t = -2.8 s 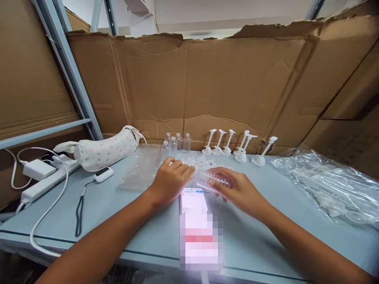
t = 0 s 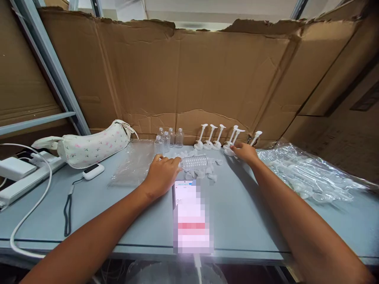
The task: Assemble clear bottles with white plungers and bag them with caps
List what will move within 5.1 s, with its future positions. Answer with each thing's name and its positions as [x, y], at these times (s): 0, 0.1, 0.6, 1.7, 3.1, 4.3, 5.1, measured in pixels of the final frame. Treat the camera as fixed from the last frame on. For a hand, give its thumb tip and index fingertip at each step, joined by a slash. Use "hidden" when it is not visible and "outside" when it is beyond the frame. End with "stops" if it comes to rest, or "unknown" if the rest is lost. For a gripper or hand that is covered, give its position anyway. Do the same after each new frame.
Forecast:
clear ribbed bottle: [194, 163] [195, 163] [193, 160] [198, 166] [198, 170] [201, 172] [204, 170]
white plunger: [235, 140] [235, 139] [227, 137] [232, 150] [240, 161] [238, 161] [236, 161]
left hand: [180, 169]/[179, 164] [180, 169]/[179, 164] [179, 166]/[178, 162] [193, 184]/[198, 159] [193, 184]/[200, 162] [200, 182]/[203, 180] [191, 178]/[202, 163]
right hand: [231, 147]/[235, 148] [231, 147]/[233, 149] [220, 144]/[222, 148] [221, 153]/[218, 151] [225, 158]/[219, 166] [220, 161]/[210, 165] [219, 157]/[220, 175]

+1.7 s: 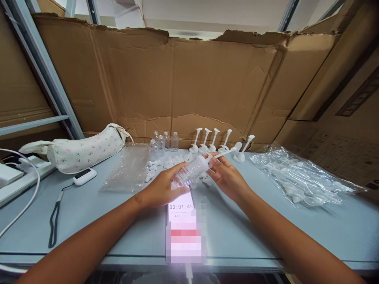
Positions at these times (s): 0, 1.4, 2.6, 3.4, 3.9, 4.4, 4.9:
clear ribbed bottle: [191, 170] [190, 174] [193, 177] [196, 175] [181, 161] [190, 171] [199, 158]
white plunger: [224, 154] [231, 165] [228, 165] [228, 165] [213, 143] [211, 163] [220, 157]
left hand: [186, 188]/[191, 163] [185, 188]/[192, 166] [191, 187]/[195, 185] [183, 182]/[194, 168] [180, 172]/[179, 153] [184, 182]/[187, 164] [154, 156]/[152, 150]
right hand: [213, 157]/[210, 155] [216, 162]/[211, 170] [211, 165]/[203, 169] [210, 161]/[212, 179] [230, 149]/[215, 152] [207, 163]/[201, 163] [218, 156]/[214, 153]

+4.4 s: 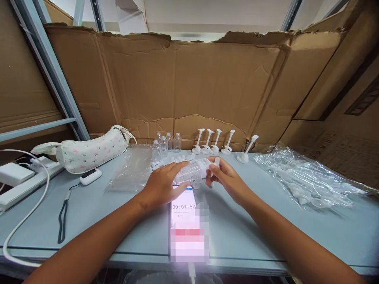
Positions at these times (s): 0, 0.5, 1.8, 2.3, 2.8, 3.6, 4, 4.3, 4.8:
clear ribbed bottle: [192, 171] [201, 159] [207, 154] [215, 147] [198, 164] [196, 170] [188, 194] [173, 216] [163, 238]
white nozzle cap: hidden [184, 160] [187, 149] [193, 141] [174, 170] [172, 182] [166, 220] [154, 248] [145, 266]
white plunger: [213, 163] [222, 157] [230, 156] [239, 152] [224, 157] [217, 161] [206, 174] [193, 194] [184, 204]
clear plastic bag: [130, 170] [128, 170] [109, 123] [162, 166] [86, 232] [140, 232] [156, 230] stops
left hand: [187, 182]/[189, 165] [157, 157]/[155, 151] [113, 133]/[117, 133] [124, 132]/[121, 136] [166, 161]/[161, 158] [178, 180]/[172, 174] [184, 183]/[176, 179] [189, 185]/[183, 180] [187, 171]/[176, 171]
right hand: [209, 164]/[203, 164] [220, 156]/[217, 153] [229, 153]/[228, 151] [237, 150]/[236, 149] [224, 156]/[218, 155] [217, 160]/[210, 159] [208, 171]/[199, 172] [196, 194]/[195, 187] [211, 185]/[203, 172]

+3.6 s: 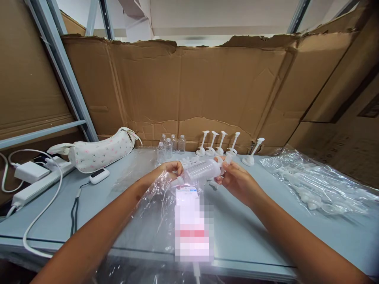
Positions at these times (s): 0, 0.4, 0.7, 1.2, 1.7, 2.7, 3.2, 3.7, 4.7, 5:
clear ribbed bottle: [201, 171] [193, 195] [179, 216] [170, 235] [198, 250] [242, 255] [235, 214] [233, 196] [231, 190] [229, 191]
white nozzle cap: [177, 182] [172, 219] [161, 245] [154, 260] hidden hidden hidden [253, 224] [248, 218] [247, 218]
white plunger: [223, 163] [211, 175] [199, 195] [190, 204] [216, 210] [243, 223] [222, 186] [213, 171] [216, 163] [213, 164]
clear plastic bag: [148, 229] [163, 228] [161, 229] [165, 227] [207, 228] [241, 216] [232, 207] [222, 192] [221, 183] [218, 184]
left hand: [183, 181]/[178, 175] [189, 184]/[182, 180] [194, 186]/[189, 181] [193, 172]/[182, 172] [217, 149]/[218, 153] [183, 130]/[197, 149] [159, 133]/[168, 138] [161, 197]/[162, 193] [175, 176]/[173, 172] [176, 176]/[173, 175]
right hand: [223, 162]/[215, 161] [214, 173]/[205, 173] [201, 195]/[201, 188] [216, 186]/[208, 173] [239, 259]/[186, 198] [272, 259]/[205, 242] unknown

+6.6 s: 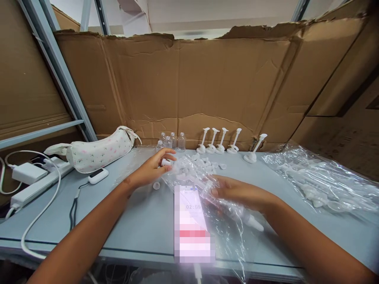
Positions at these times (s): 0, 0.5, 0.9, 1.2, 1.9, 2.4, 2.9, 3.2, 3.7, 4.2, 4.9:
clear ribbed bottle: [230, 208] [230, 197] [230, 189] [231, 189] [229, 189] [229, 190] [228, 190] [229, 190] [228, 200] [227, 204] [227, 197]
white nozzle cap: [255, 224] hidden hidden hidden [248, 211] [247, 210] [246, 208] [247, 209] [253, 217] [252, 219] [251, 216]
white plunger: [204, 188] [208, 178] [211, 171] [212, 168] [209, 169] [209, 169] [208, 169] [208, 169] [204, 180] [202, 186] [205, 177]
clear plastic bag: [213, 205] [212, 189] [212, 178] [213, 178] [212, 179] [212, 178] [211, 178] [211, 180] [211, 196] [209, 201] [212, 194]
handful of small white caps: [168, 163] hidden hidden hidden hidden hidden hidden hidden [208, 205] [209, 215] [209, 208]
handful of small white caps: hidden hidden hidden hidden hidden hidden hidden [176, 168] [166, 155] [175, 161] [190, 171]
left hand: [172, 167]/[175, 155] [154, 152]/[155, 152] [161, 181]/[163, 181] [169, 172]/[179, 165] [171, 173]/[176, 162] [180, 174]/[183, 168] [179, 174]/[181, 169] [175, 172]/[177, 175] [173, 158]/[172, 159] [171, 165]/[178, 162] [164, 145]/[163, 143]

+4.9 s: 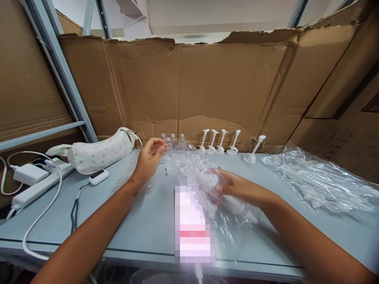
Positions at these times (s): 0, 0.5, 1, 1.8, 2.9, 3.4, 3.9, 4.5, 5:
clear ribbed bottle: [227, 197] [237, 193] [230, 196] [218, 193] [213, 198] [216, 205] [221, 223] stops
white nozzle cap: [250, 216] [254, 216] [248, 216] [235, 218] hidden hidden [237, 264] [240, 269] [241, 266]
white plunger: [205, 177] [219, 167] [209, 173] [205, 171] [208, 173] [210, 177] [207, 190] [211, 193] [210, 190]
clear plastic bag: [212, 194] [221, 182] [214, 191] [208, 189] [202, 198] [206, 203] [212, 218] [216, 222] [216, 221]
handful of small white caps: [209, 208] [225, 209] [231, 226] [220, 223] hidden hidden [219, 267] stops
handful of small white caps: [191, 172] [217, 192] [214, 205] [213, 214] hidden hidden hidden hidden hidden
small white cap: hidden [169, 172] [164, 140] hidden hidden hidden hidden hidden hidden
left hand: [165, 146]/[164, 144] [166, 173]/[171, 175] [162, 146]/[162, 144] [191, 166]/[193, 162] [191, 171]/[198, 173] [201, 194]/[200, 176] [195, 178]/[173, 151] [198, 181]/[198, 160] [193, 198]/[199, 172]
right hand: [214, 189]/[202, 176] [233, 175]/[214, 163] [212, 178]/[205, 169] [211, 180]/[203, 165] [211, 175]/[201, 168] [213, 168]/[207, 165] [209, 175]/[201, 170] [214, 167]/[210, 158] [220, 164]/[211, 164]

